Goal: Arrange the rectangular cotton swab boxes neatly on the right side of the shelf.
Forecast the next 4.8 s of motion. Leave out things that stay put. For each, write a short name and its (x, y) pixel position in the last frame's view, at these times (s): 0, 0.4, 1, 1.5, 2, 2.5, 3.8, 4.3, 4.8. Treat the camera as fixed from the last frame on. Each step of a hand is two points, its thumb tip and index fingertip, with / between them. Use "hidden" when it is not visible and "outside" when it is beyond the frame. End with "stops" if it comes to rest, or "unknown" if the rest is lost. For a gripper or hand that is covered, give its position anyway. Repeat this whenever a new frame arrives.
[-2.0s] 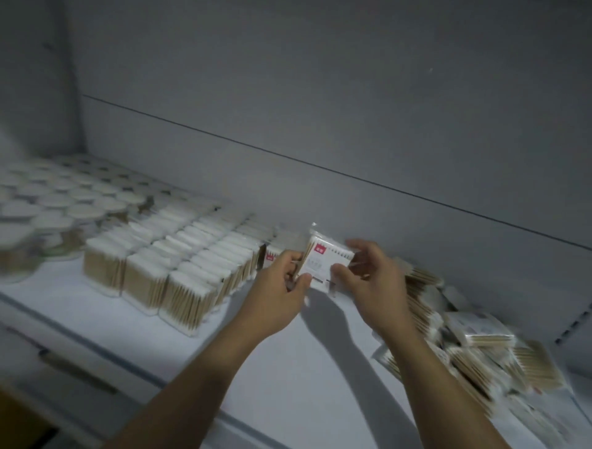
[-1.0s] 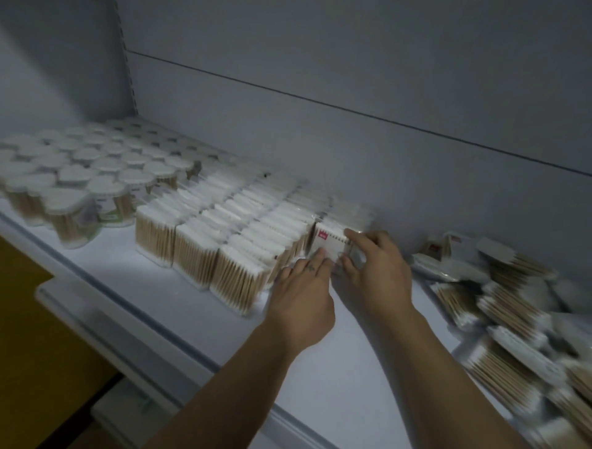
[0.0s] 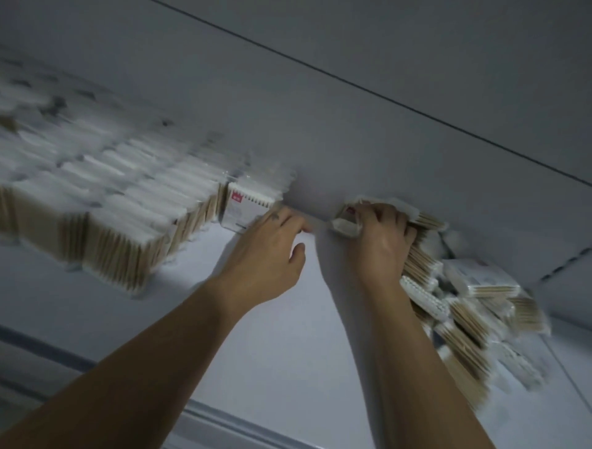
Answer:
rectangular cotton swab pack: (350, 220) (361, 213) (319, 196) (278, 234) (246, 213) (233, 213) (242, 217) (242, 217) hidden
rectangular cotton swab pack: hidden hidden hidden hidden (346, 236) (346, 236) (331, 224) (300, 254) (244, 227)
left hand: (302, 240)/(310, 226) (308, 245)/(315, 232) (305, 213)/(305, 193) (248, 237)/(261, 208) (236, 255)/(233, 239) (242, 263)/(247, 237) (284, 250)/(288, 232) (279, 250)/(275, 225) (225, 270)/(233, 245)
right hand: (360, 228)/(361, 217) (347, 238)/(366, 217) (310, 220)/(318, 201) (286, 236)/(298, 202) (264, 211)/(276, 198) (250, 227)/(262, 192) (348, 215)/(348, 203) (308, 231)/(315, 223) (256, 220)/(260, 200)

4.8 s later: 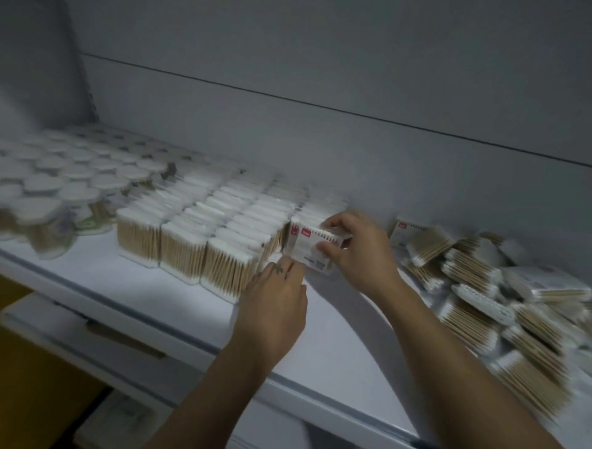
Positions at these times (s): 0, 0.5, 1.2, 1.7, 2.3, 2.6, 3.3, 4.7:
rectangular cotton swab pack: (315, 246) (300, 244) (310, 244) (310, 244) (310, 244) hidden hidden hidden
rectangular cotton swab pack: (430, 244) (430, 244) (429, 245) (413, 245) (372, 258) (328, 260) (295, 256) (329, 260)
left hand: (302, 282)/(306, 261) (306, 284)/(306, 249) (396, 271)/(391, 244) (427, 268)/(414, 241) (361, 268)/(357, 250) (304, 260)/(292, 235) (246, 267)/(228, 237) (368, 278)/(368, 261)
right hand: (322, 241)/(325, 224) (312, 261)/(317, 222) (437, 239)/(453, 215) (432, 245)/(426, 224) (388, 265)/(379, 242) (337, 261)/(338, 235) (306, 259)/(311, 231) (404, 232)/(405, 218)

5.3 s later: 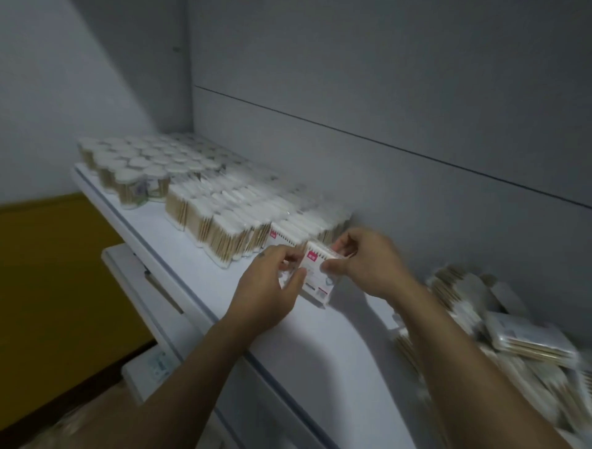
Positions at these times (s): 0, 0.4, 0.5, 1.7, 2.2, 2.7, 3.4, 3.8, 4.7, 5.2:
rectangular cotton swab pack: (319, 272) (272, 252) (270, 251) (272, 251) (272, 251) (272, 251) (272, 251) hidden hidden hidden
rectangular cotton swab pack: hidden hidden hidden hidden (443, 420) (423, 389) (276, 273) (268, 256) (264, 252) (264, 252)
left hand: (304, 268)/(301, 256) (244, 247)/(244, 236) (236, 238)/(236, 229) (418, 372)/(433, 346) outside/(448, 417) (420, 363)/(422, 378) (227, 246)/(233, 227) (220, 245)/(231, 227) (294, 275)/(305, 265) (405, 365)/(412, 333)
right hand: (319, 267)/(335, 254) (275, 239)/(285, 234) (275, 239)/(285, 234) (434, 387)/(455, 377) outside/(478, 439) (456, 411)/(468, 390) (283, 276)/(294, 262) (269, 251)/(280, 242) (326, 299)/(351, 279) (429, 349)/(447, 329)

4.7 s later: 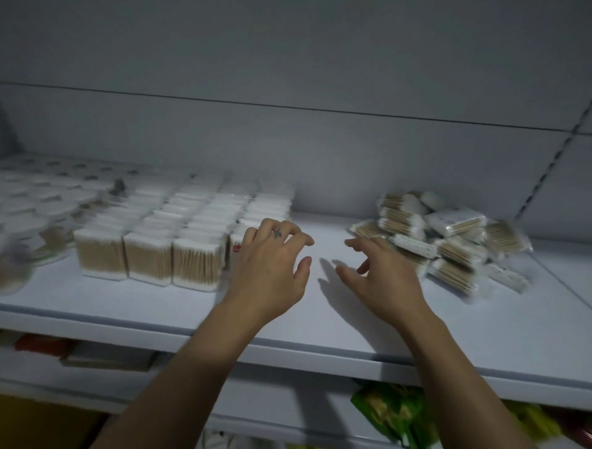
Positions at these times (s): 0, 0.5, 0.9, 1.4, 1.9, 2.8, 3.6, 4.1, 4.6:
rectangular cotton swab pack: (414, 245) (409, 245) (405, 244) (404, 238) (299, 265) (244, 264) stops
rectangular cotton swab pack: (413, 262) (413, 262) (400, 270) (390, 283) (390, 283) (390, 283) (382, 283) (373, 255) (336, 220)
left hand: (305, 257)/(306, 243) (405, 278)/(394, 255) (400, 265)/(387, 252) (417, 277)/(388, 237) (276, 273)/(277, 251) (209, 288)/(206, 256) (371, 277)/(372, 254) (374, 241)/(376, 251) (347, 229)/(341, 231)
right hand: (338, 263)/(344, 237) (412, 258)/(414, 239) (418, 257)/(412, 243) (415, 231)/(419, 220) (305, 259)/(309, 220) (247, 269)/(251, 236) (381, 263)/(376, 242) (395, 255)/(388, 240) (357, 205)/(363, 201)

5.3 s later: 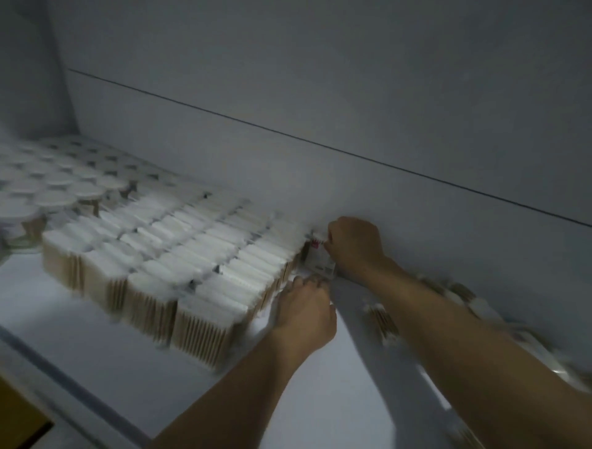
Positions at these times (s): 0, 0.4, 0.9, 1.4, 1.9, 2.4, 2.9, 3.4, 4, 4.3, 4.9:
rectangular cotton swab pack: hidden hidden (448, 310) (443, 350) (436, 339) (442, 328) (345, 274) (321, 262) (325, 265) stops
rectangular cotton swab pack: hidden hidden (446, 376) (446, 376) (446, 376) (446, 376) (446, 376) (446, 376) (446, 376) (440, 375) (427, 352)
left hand: (332, 298)/(325, 274) (341, 304)/(336, 286) (420, 345)/(417, 304) (432, 383)/(434, 328) (421, 332)/(423, 325) (404, 304)/(408, 314) (326, 304)/(326, 291) (328, 308)/(327, 289) (419, 380)/(431, 329) (410, 372)/(429, 353) (383, 325)/(389, 327)
right hand: (329, 241)/(335, 238) (326, 248)/(332, 236) (463, 318)/(463, 296) (451, 360)/(456, 324) (447, 369)/(449, 334) (459, 339)/(470, 320) (358, 261)/(363, 254) (328, 255)/(331, 244) (461, 334)/(456, 305) (455, 377)/(455, 348) (452, 371)/(445, 335)

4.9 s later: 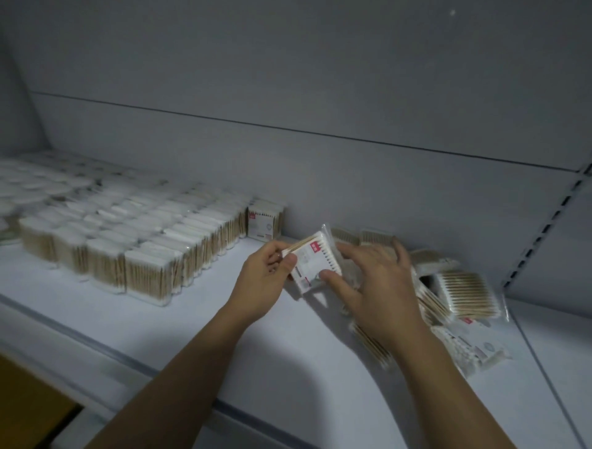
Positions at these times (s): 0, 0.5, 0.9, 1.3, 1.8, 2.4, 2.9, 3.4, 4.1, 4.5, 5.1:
rectangular cotton swab pack: (314, 261) (300, 254) (255, 223) (252, 225) (256, 226) (256, 226) (256, 226) (256, 226) hidden hidden hidden
rectangular cotton swab pack: hidden hidden hidden hidden (345, 280) (339, 280) (311, 259) (276, 247) (244, 228) stops
left hand: (293, 254)/(297, 254) (274, 259)/(273, 251) (246, 263)/(249, 254) (253, 263)/(255, 256) (319, 282)/(324, 258) (338, 282)/(341, 254) (308, 262)/(312, 243) (260, 255)/(258, 244) (248, 261)/(258, 246) (249, 260)/(258, 243) (280, 277)/(291, 258)
right hand: (324, 267)/(333, 250) (318, 255)/(322, 245) (262, 209)/(266, 205) (266, 231)/(271, 203) (353, 255)/(359, 246) (351, 279)/(356, 254) (329, 260)/(340, 234) (295, 244)/(297, 238) (255, 222)/(257, 217) (254, 228)/(255, 213) (296, 278)/(315, 252)

